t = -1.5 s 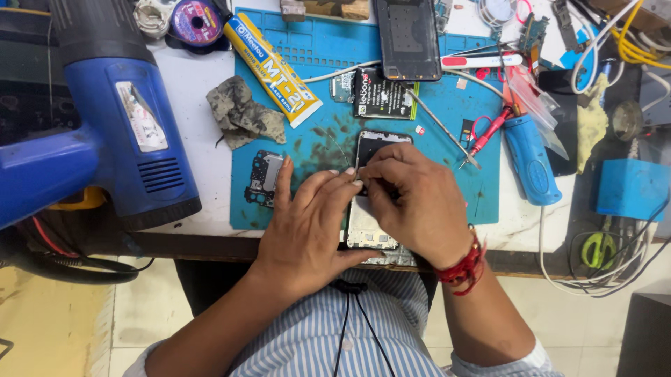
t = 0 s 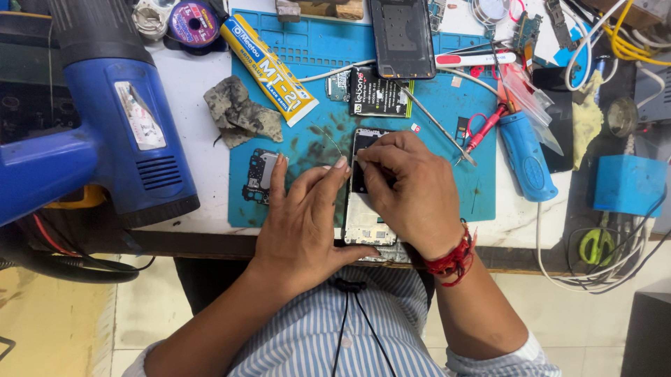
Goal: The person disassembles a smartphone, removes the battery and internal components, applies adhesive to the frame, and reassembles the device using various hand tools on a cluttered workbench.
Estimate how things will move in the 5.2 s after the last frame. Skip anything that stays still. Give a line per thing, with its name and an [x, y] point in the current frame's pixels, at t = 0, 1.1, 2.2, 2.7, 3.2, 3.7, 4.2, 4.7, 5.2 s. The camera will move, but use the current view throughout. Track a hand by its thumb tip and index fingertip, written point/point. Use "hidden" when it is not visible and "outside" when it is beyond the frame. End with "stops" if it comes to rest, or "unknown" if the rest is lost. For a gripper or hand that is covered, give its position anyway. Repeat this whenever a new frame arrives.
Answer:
phone mid-frame, black and silver: [372, 188] [373, 185] [376, 184] [379, 185] [380, 171] [356, 150] [359, 143] stops
left hand: [370, 259]/[339, 162] [373, 258]/[340, 162] [363, 254]/[344, 162] [373, 254]/[349, 170] [380, 251]/[347, 177] [329, 178]/[331, 153] [329, 181]/[336, 146] stops
right hand: [366, 167]/[362, 156] [368, 181]/[364, 172] [361, 227]/[356, 219] [381, 218]/[388, 198] [410, 199]/[411, 167] [445, 150]/[439, 103] [397, 134]/[396, 122] [390, 143]/[384, 133] [369, 175]/[365, 156]

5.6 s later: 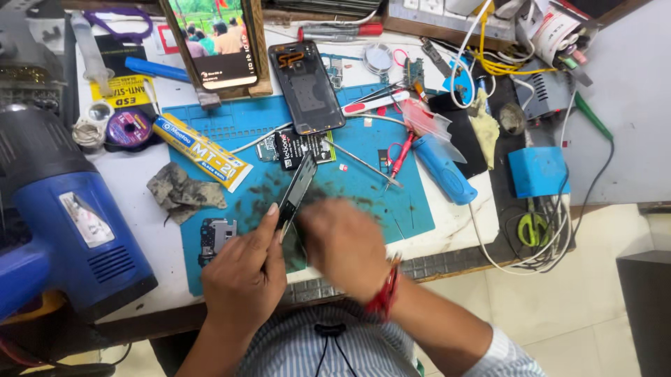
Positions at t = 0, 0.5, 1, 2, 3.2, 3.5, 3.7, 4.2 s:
phone mid-frame, black and silver: [295, 195] [288, 221] [286, 224] [288, 217] [286, 218] [288, 216] [287, 217] [289, 231]
left hand: [277, 234]/[273, 205] [276, 219]/[272, 192] [272, 260]/[266, 231] [273, 256]/[267, 226] [272, 256]/[267, 227] [272, 255]/[266, 227] [272, 255]/[266, 227] [270, 274]/[256, 233]
right hand: [311, 237]/[302, 217] [305, 266]/[298, 258] [316, 213]/[314, 206] [313, 213]/[312, 202] [296, 248]/[294, 236] [293, 259]/[290, 246] [291, 274]/[287, 263] [319, 244]/[319, 221]

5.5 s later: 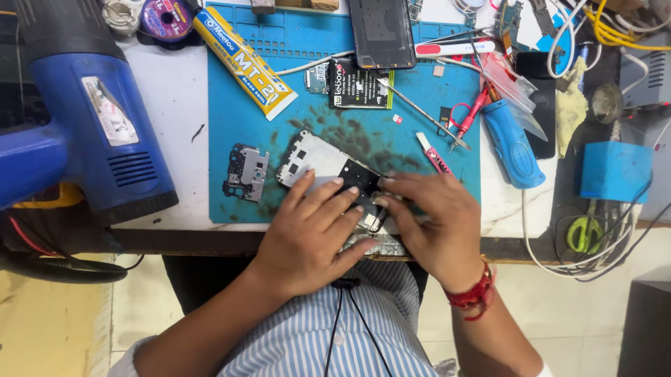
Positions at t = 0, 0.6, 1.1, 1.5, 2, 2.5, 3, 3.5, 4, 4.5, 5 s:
stained grey rag: [386, 196] [358, 171] [325, 143] [328, 149] [340, 151] [350, 158] [363, 165] [371, 173] [344, 153] [310, 136] [350, 162]
left hand: [367, 243]/[357, 210] [381, 237]/[368, 204] stops
right hand: [390, 200]/[397, 181] [368, 176]/[368, 164] [337, 151]/[339, 140] [338, 156]/[345, 151] [347, 155]/[352, 150] [355, 162]/[361, 157] [363, 168]/[369, 162] [373, 175]/[380, 170] [344, 153]/[352, 148] [311, 138]/[325, 133] [345, 157]/[358, 152]

